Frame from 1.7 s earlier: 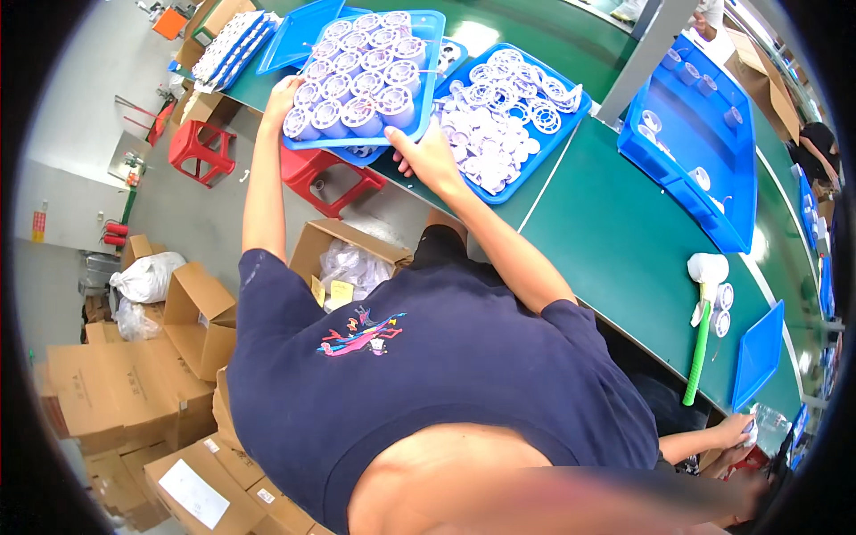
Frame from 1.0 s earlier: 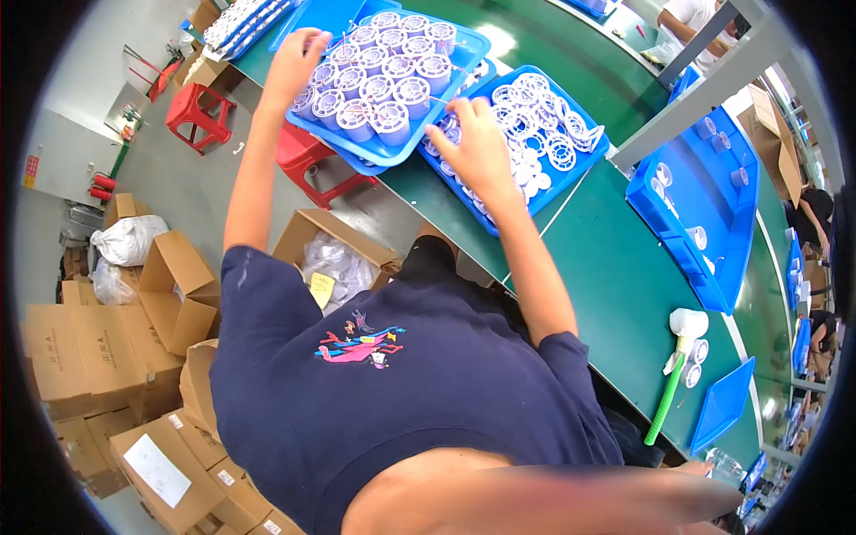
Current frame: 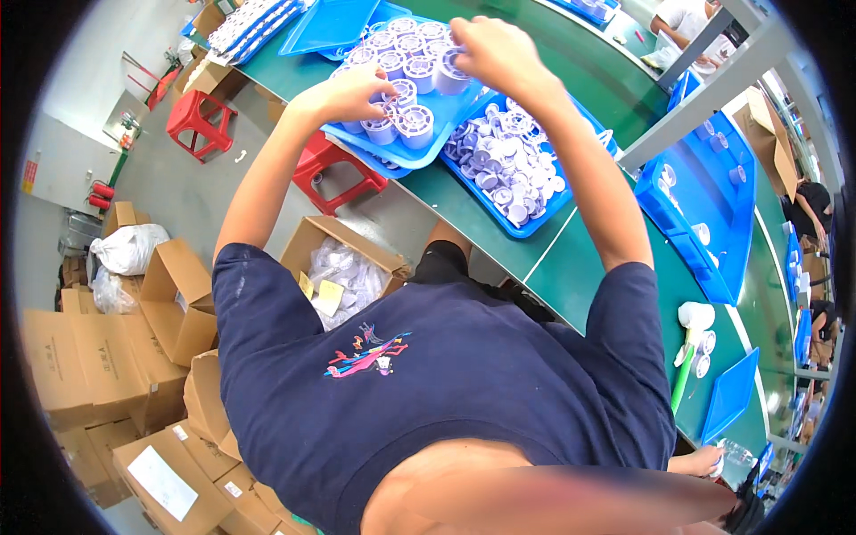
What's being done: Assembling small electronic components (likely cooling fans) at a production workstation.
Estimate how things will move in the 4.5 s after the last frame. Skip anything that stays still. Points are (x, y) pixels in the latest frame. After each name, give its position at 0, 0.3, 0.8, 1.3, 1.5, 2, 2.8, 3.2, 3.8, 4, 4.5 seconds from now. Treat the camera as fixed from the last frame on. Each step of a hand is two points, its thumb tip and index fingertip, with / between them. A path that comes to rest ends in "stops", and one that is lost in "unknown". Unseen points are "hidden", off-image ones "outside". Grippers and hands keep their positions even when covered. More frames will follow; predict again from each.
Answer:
white cylindrical housing with wire: (451, 72) (574, 156) (649, 220) stops
white cylindrical housing with wire: hidden hidden hidden hidden hidden (401, 53) (608, 235) (615, 214) (606, 211) (606, 210) (604, 226)
white cylindrical housing with wire: hidden hidden hidden hidden hidden (444, 29) (647, 237) (645, 212) (630, 202) stops
white cylindrical housing with wire: hidden hidden hidden hidden hidden (424, 76) (589, 245) (616, 250) (635, 241) (635, 241) (641, 245)
left hand: (380, 116)/(395, 95) (364, 117)/(386, 93) (369, 110)/(387, 92) (363, 79)/(378, 61) (385, 73)/(401, 55) (402, 39)/(419, 20) (624, 235)/(644, 227) (624, 213)/(640, 204) (609, 219)/(628, 189) (563, 253)/(576, 218) (606, 245)/(605, 210)
right hand: (465, 58)/(465, 44) (589, 151)/(597, 138) (657, 221)/(674, 219) (656, 299)/(666, 307) (653, 301)/(662, 306) (560, 235)/(573, 228) (572, 245)/(599, 233) (610, 253)/(637, 253) (618, 257)/(648, 257) (617, 261)/(635, 256) (631, 240)/(650, 246)

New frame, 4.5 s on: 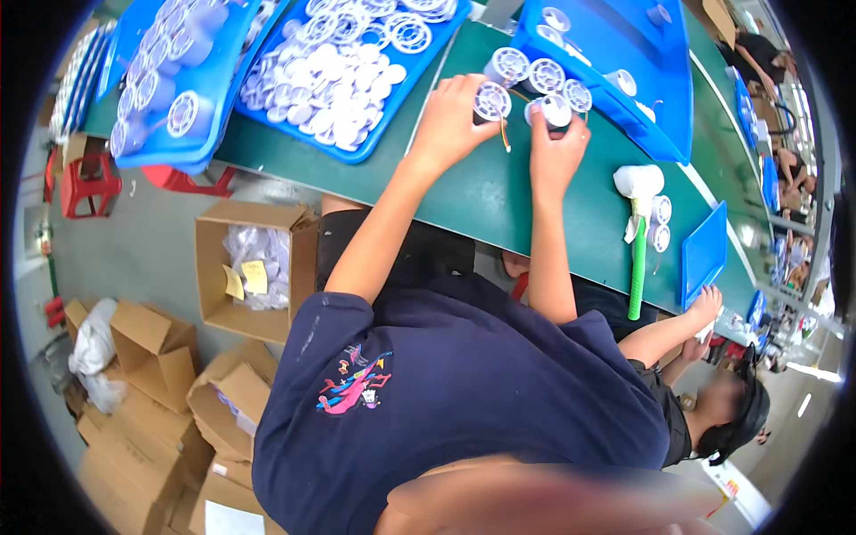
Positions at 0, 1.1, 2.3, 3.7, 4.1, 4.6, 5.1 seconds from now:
white cylindrical housing with wire: (491, 103) (471, 156) (465, 173) (457, 155) stops
small white plastic cap: hidden hidden (400, 79) (465, 150) stops
left hand: (500, 125)/(487, 84) (485, 186)/(467, 113) (474, 194)/(471, 136) (460, 174)/(451, 131) stops
right hand: (534, 110)/(563, 111) (537, 119)/(574, 111) (398, 84)/(408, 66) (464, 163)/(470, 145) stops

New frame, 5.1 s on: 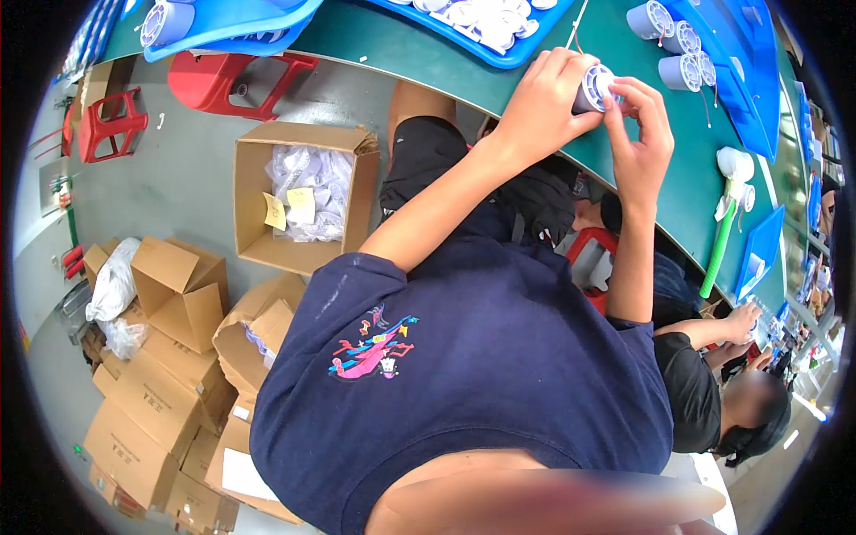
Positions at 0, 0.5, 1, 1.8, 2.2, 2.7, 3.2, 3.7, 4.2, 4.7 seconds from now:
white cylindrical housing with wire: (595, 88) (597, 89) (594, 89) (605, 104) (624, 115) (624, 112) (621, 111) (626, 115) (627, 113) (628, 121)
white mallet with green handle: (730, 198) (730, 198) (730, 198) (730, 198) (730, 198) (730, 198) (730, 198) (720, 192) (681, 206) (693, 205)
small white plastic cap: (607, 86) (609, 88) (600, 88) (611, 104) (629, 115) (629, 112) (625, 111) (631, 115) (632, 113) (633, 121)
white slotted plastic ring: hidden hidden hidden (668, 131) (661, 129) (632, 112) (625, 111) (631, 115) (632, 113) (633, 121)
left hand: (597, 112)/(594, 63) (600, 113)/(595, 63) (599, 115)/(590, 63) (611, 130)/(602, 79) (627, 142)/(626, 88) (616, 140)/(622, 75) (626, 144)/(627, 79) (630, 145)/(631, 88) (630, 145)/(631, 74) (623, 138)/(630, 78)
right hand: (608, 100)/(616, 86) (609, 100)/(615, 84) (580, 4)/outside (655, 126)/(672, 125) (648, 137)/(667, 131) (623, 135)/(656, 102) (694, 145)/(727, 141) (712, 181)/(726, 193) (691, 204)/(670, 196) (697, 196)/(677, 189)

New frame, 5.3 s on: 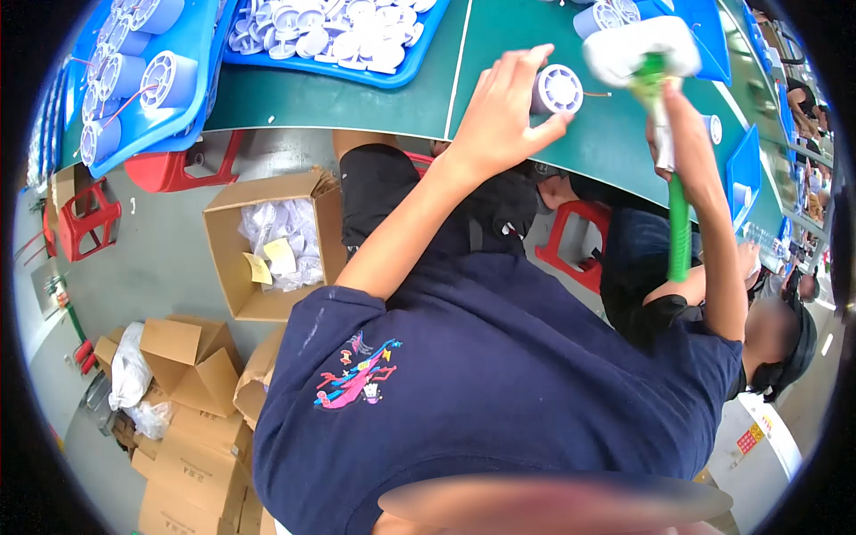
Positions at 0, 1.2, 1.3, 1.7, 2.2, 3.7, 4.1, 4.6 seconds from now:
white cylindrical housing with wire: (558, 91) (557, 100) (556, 101) (647, 97) stops
white cylindrical housing with wire: hidden hidden hidden outside (541, 19) (516, 74) (496, 66) (500, 73)
white mallet with green handle: (658, 110) (669, 103) (652, 99) (632, 137) (617, 140) stops
small white plastic cap: (562, 90) (560, 100) (557, 101) (652, 97) stops
white slotted plastic ring: (562, 90) (560, 100) (557, 101) (652, 97) stops
left hand: (570, 121)/(547, 47) (554, 118)/(530, 49) (548, 115)/(529, 50) (532, 46)/(520, 9) (547, 35)/outside (525, 100)/(513, 39) (520, 89)/(487, 31) (513, 105)/(496, 48)
right hand: (664, 82)/(639, 104) (656, 73)/(633, 78) (629, 85)/(612, 74) (606, 151)/(621, 109) (565, 53)/(575, 59) outside (558, 20)/outside (533, 5)/outside

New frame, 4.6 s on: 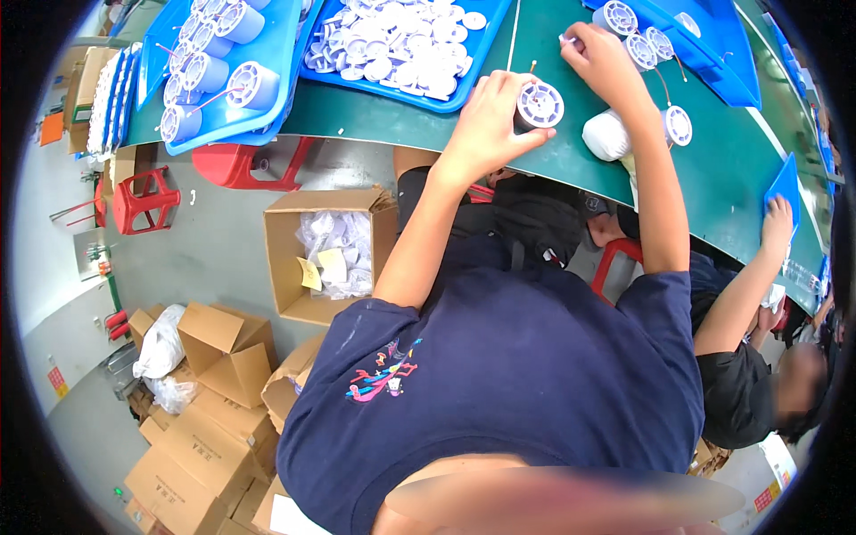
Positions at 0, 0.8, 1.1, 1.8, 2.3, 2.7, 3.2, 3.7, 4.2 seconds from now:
white cylindrical housing with wire: (539, 106) (534, 104) (537, 106) (534, 108) (537, 104) (540, 107) (530, 101) (531, 98) (527, 90)
small white plastic cap: (568, 41) (543, 99) (549, 101) (545, 101) (541, 100) (543, 104) (531, 100) (532, 97) (528, 88)
white slotted plastic ring: hidden hidden hidden hidden hidden outside (555, 56) (556, 55) (528, 88)
left hand: (551, 135)/(535, 82) (547, 124)/(527, 78) (550, 128)/(528, 83) (548, 130)/(529, 84) (550, 131)/(525, 78) (554, 135)/(528, 84) (545, 127)/(519, 77) (541, 125)/(518, 72) (527, 117)/(506, 65)
right hand: (569, 42)/(572, 32) (548, 116)/(545, 94) (555, 115)/(553, 91) (554, 115)/(551, 100) (507, 39)/(509, 29) outside (566, 47)/(575, 35) (549, 65)/(562, 39) (523, 108)/(534, 64)

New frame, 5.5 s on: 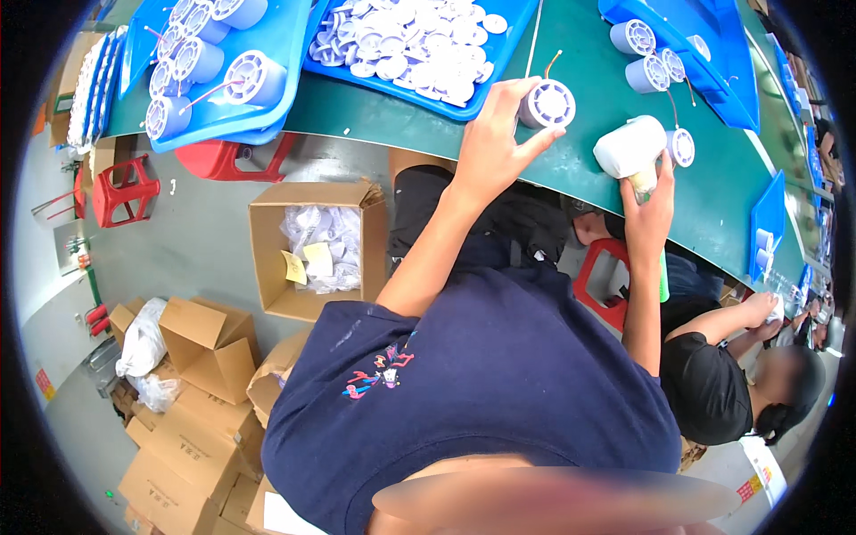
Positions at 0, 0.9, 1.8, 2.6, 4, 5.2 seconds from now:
white cylindrical housing with wire: (633, 37) (633, 37) (633, 37) (633, 37) (633, 37) (550, 80)
white cylindrical housing with wire: (547, 106) (528, 110) (536, 113) (546, 114) (726, 176) (726, 176)
white mallet with green handle: (643, 179) (629, 157) (627, 153) (668, 134) (623, 155) (669, 164)
small white plastic cap: (551, 104) (557, 98) (566, 90) (571, 94) (656, 147) (656, 147)
white slotted plastic ring: (551, 104) (556, 99) (565, 90) (570, 94) (656, 147) (656, 147)
left hand: (559, 134)/(536, 82) (580, 136)/(531, 65) (566, 108)/(538, 54) (575, 117)/(545, 54) (587, 163)/(591, 145) (564, 103)/(559, 55)
right hand: (622, 174)/(666, 146) (646, 141)/(634, 152) (639, 121)/(636, 136) (666, 90)/(652, 111) (603, 153)/(631, 123) (561, 86)/(562, 64)

